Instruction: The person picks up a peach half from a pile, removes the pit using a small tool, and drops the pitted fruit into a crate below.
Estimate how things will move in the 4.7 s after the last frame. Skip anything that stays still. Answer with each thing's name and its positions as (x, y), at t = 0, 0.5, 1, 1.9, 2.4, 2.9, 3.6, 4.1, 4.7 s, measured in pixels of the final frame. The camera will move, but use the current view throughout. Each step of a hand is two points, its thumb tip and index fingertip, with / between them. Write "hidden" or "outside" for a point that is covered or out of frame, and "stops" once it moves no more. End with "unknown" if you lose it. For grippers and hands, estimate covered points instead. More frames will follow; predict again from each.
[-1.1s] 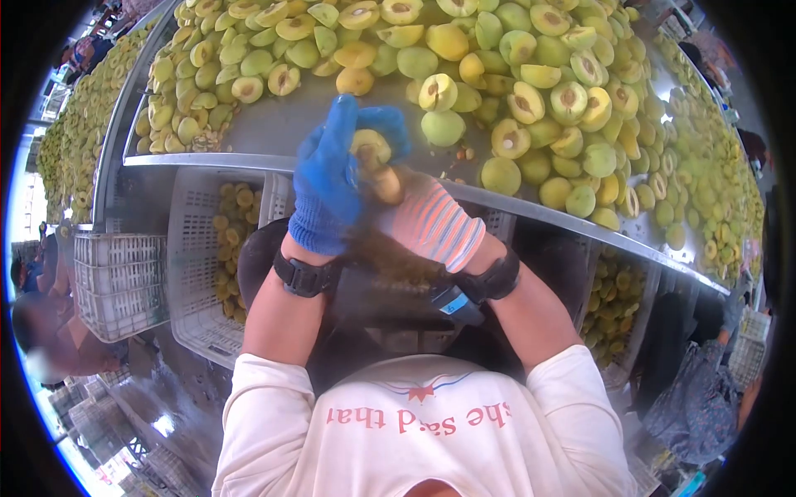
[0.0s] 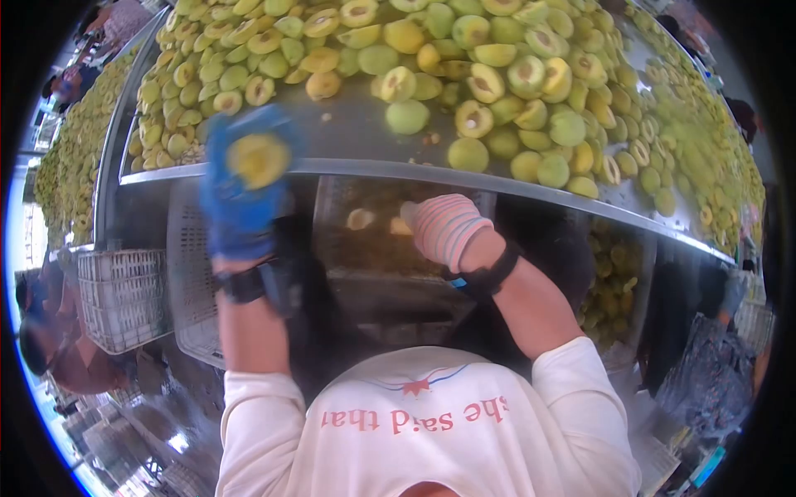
small wooden-handled pitting tool: (402, 225) (448, 181) (386, 161) (364, 165) (358, 181) (370, 189) (387, 236) (422, 238) (480, 165)
yellow-green peach half: (397, 84) (397, 84) (354, 142) (333, 142) (336, 149) (373, 159) (294, 165) hidden hidden
green peach half: (407, 117) (407, 117) (407, 117) (407, 117) (407, 117) (407, 117) (407, 117) (430, 140) (444, 169)
left hand: (239, 144)/(250, 113) (429, 122)/(416, 96) (348, 120)/(357, 93) (341, 128)/(332, 101) (341, 135)/(316, 89) (371, 115)/(389, 137) (268, 149)/(278, 113) (436, 145)/(417, 113) (426, 167)/(436, 126)
right hand: (413, 239)/(411, 231) (459, 195)/(464, 185) (381, 184)/(384, 172) (367, 180)/(368, 169) (348, 197)/(341, 189) (361, 241)/(351, 229) (398, 246)/(399, 236) (444, 243)/(440, 238) (441, 185)/(431, 173)

